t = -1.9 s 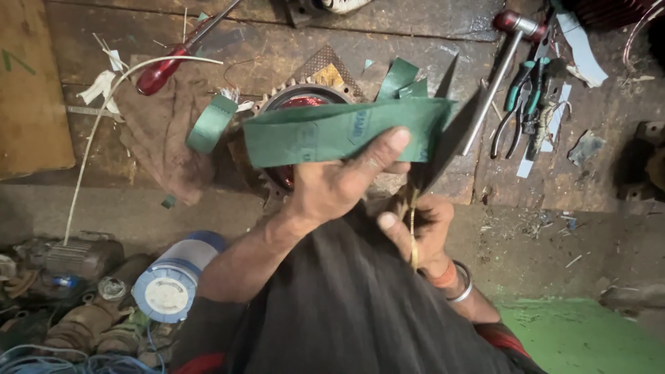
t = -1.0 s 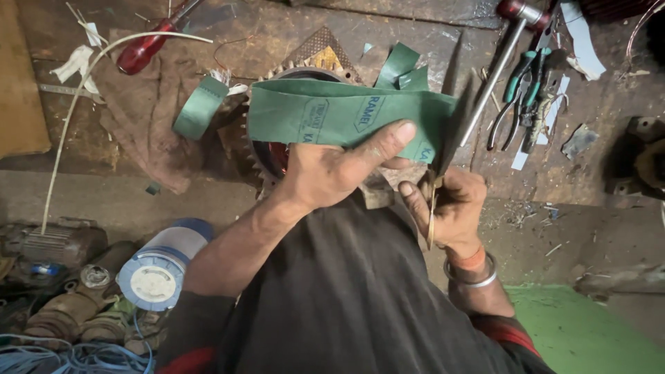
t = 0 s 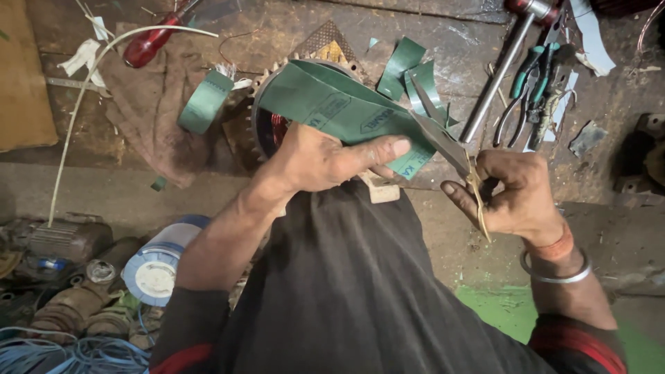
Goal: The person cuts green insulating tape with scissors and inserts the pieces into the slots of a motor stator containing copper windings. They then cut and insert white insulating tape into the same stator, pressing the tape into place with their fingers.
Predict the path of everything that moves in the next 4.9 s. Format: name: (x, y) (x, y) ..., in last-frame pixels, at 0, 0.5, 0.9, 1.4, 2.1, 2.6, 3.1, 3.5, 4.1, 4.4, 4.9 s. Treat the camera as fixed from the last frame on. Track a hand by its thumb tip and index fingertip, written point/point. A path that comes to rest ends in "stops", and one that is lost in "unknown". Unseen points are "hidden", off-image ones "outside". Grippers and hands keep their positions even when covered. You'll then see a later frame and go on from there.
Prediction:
large brass-handled scissors: (464, 166) (468, 170) (487, 119) (474, 145) (432, 192) (425, 187) (427, 179) (431, 173) (423, 162) (422, 156) (426, 154)
green insulating paper strip: (349, 112) (366, 113) (389, 96) (422, 78) (464, 80) (458, 66) (463, 67) (457, 82) (423, 106) (416, 118) (411, 145)
left hand: (401, 145)/(406, 132) (413, 156)/(416, 142) (423, 146)/(422, 130) (416, 119)/(408, 101) (452, 112)/(431, 87) (444, 103)/(424, 82) (445, 101)/(427, 72) (443, 115)/(427, 89) (416, 132)/(409, 117) (414, 143)/(411, 125) (408, 165)/(405, 142)
right hand: (452, 187)/(493, 194) (451, 214)/(471, 202) (441, 159)/(438, 174) (422, 175)/(413, 178) (398, 226)/(399, 222) (391, 209)/(402, 219) (389, 201)/(403, 208) (392, 197)/(402, 198) (384, 189)/(390, 177) (386, 183)/(391, 173) (391, 178)/(400, 188)

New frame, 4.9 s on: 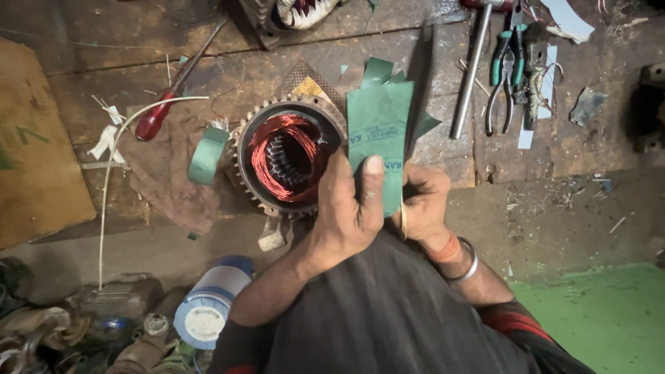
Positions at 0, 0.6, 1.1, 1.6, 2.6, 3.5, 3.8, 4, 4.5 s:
large brass-handled scissors: (409, 151) (435, 152) (422, 175) (431, 189) (440, 183) (441, 179) (433, 180) (432, 178) (446, 179)
green insulating paper strip: (378, 143) (384, 137) (393, 146) (418, 162) (411, 163) (394, 178) (389, 177) stops
left hand: (378, 163)/(373, 142) (373, 145)/(378, 129) (381, 138)/(367, 127) (404, 146)/(391, 133) (405, 152)/(389, 129) (387, 159)/(375, 136) (382, 160)/(374, 139) (378, 157)/(370, 135) (380, 155)/(370, 129)
right hand: (378, 182)/(391, 190) (395, 192)/(394, 202) (392, 208)/(398, 216) (411, 223)/(412, 210) (414, 201)/(434, 205) (443, 225)/(453, 213) (430, 218)/(447, 210) (421, 212)/(449, 206) (439, 199)/(474, 200)

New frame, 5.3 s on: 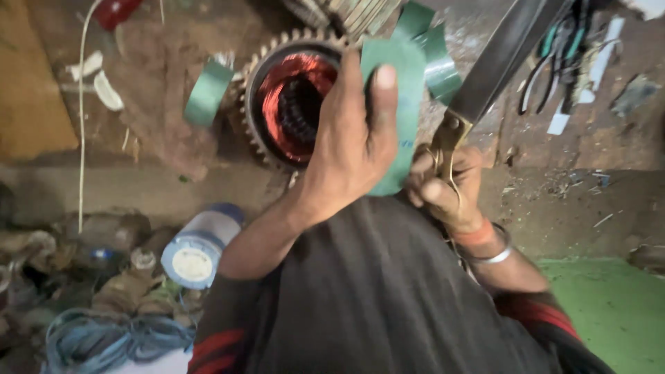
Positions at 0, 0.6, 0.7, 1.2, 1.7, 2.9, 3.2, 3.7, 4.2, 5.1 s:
large brass-handled scissors: (455, 121) (486, 133) (488, 136) (460, 114) (412, 119) stops
green insulating paper strip: (403, 114) (383, 106) (380, 107) (202, 137) (342, 249) (250, 171) (226, 131) (241, 87) (199, 119) (270, 88)
green insulating paper strip: hidden hidden hidden hidden (373, 232) (375, 82) (358, 69) (371, 50) (315, 85) (313, 69)
left hand: (397, 72)/(374, 51) (363, 63)/(380, 43) (363, 97)/(368, 55) (202, 131)/(229, 105) (332, 217)/(344, 198) (243, 165)/(255, 137) (245, 125)/(257, 101) (267, 113)/(282, 74) (237, 116)/(168, 40) (292, 87)/(287, 59)
right hand: (425, 183)/(415, 180) (420, 155)/(420, 166) (422, 158)/(423, 166) (444, 141)/(458, 153) (442, 116)/(442, 115) (367, 100)/(372, 100) (349, 95)/(345, 85) (359, 77)/(357, 71) (369, 73)/(350, 52) (374, 53)/(323, 36)

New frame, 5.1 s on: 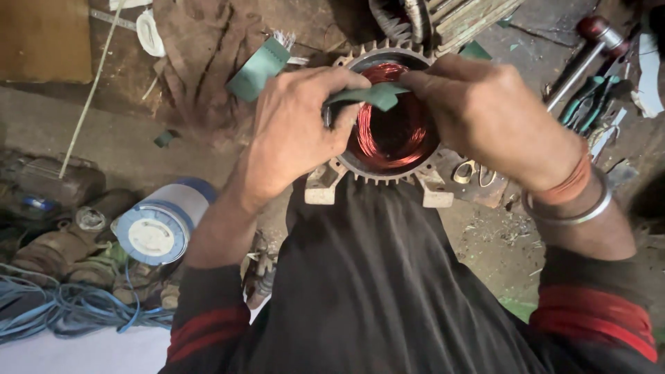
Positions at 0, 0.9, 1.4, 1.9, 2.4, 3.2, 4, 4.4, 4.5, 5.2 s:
green insulating paper strip: (338, 99) (359, 82) (362, 89) (348, 46) (371, 78) (402, 88) (411, 150) (357, 126) (363, 128) (475, 149)
green insulating paper strip: (382, 95) (386, 78) (399, 87) (389, 49) (429, 75) (466, 62) (444, 65) (449, 63) (450, 60) (522, 28)
motor stator with copper windings: (389, 116) (389, 116) (389, 116) (389, 116) (389, 116) (447, 95) (448, 102) (451, 100) (449, 100) (493, 71)
left hand: (356, 103)/(362, 80) (360, 93)/(363, 74) (378, 89)/(381, 60) (367, 53)/(367, 35) (402, 83)/(390, 71) (440, 96)/(421, 96) (436, 170)/(406, 94) (401, 138)/(394, 77) (406, 138)/(403, 79) (504, 163)/(466, 58)
right hand: (439, 97)/(403, 72) (430, 99)/(405, 69) (424, 89)/(409, 62) (416, 59)/(400, 38) (456, 81)/(458, 89) (505, 84)/(497, 118) (510, 110)/(476, 107) (501, 77)/(491, 109) (498, 78)/(484, 109) (562, 47)/(537, 89)

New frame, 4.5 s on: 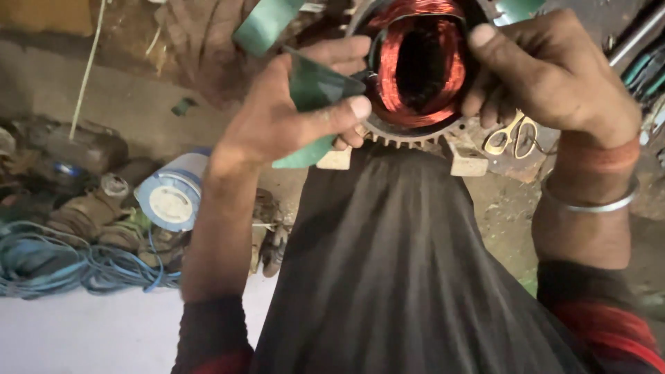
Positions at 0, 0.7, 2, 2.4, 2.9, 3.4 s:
green insulating paper strip: (317, 96) (439, 121) (440, 100) (424, 81) (427, 61) (413, 40)
green insulating paper strip: (416, 16) outside hidden hidden hidden hidden
motor stator with copper windings: (420, 64) (421, 47) (446, 45) (446, 41) (448, 49) (448, 49)
left hand: (361, 107)/(365, 40) (473, 138)/(436, 13) (478, 111)/outside (472, 96)/(458, 21) (474, 63)/(442, 11) (456, 39)/outside
right hand: (472, 37)/(461, 75) outside/(518, 50) outside outside outside outside

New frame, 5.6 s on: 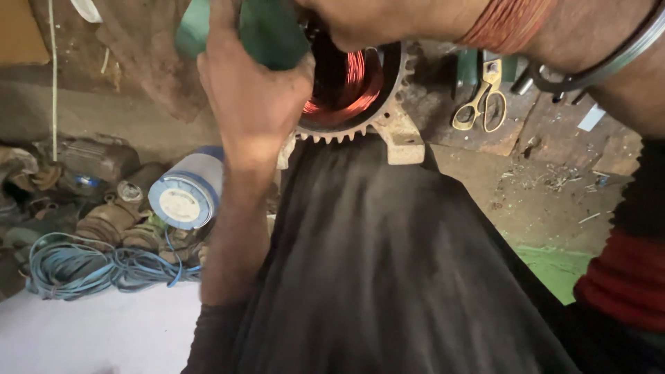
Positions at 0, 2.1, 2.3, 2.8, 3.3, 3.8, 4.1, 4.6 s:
green insulating paper strip: (268, 33) (319, 16) (317, 8) outside outside outside outside (343, 0)
motor stator with copper windings: (335, 68) (324, 66) (330, 71) (320, 61) (334, 45) (359, 33) (338, 44) (346, 47)
left hand: (302, 41)/outside (295, 32)/(291, 13) unknown

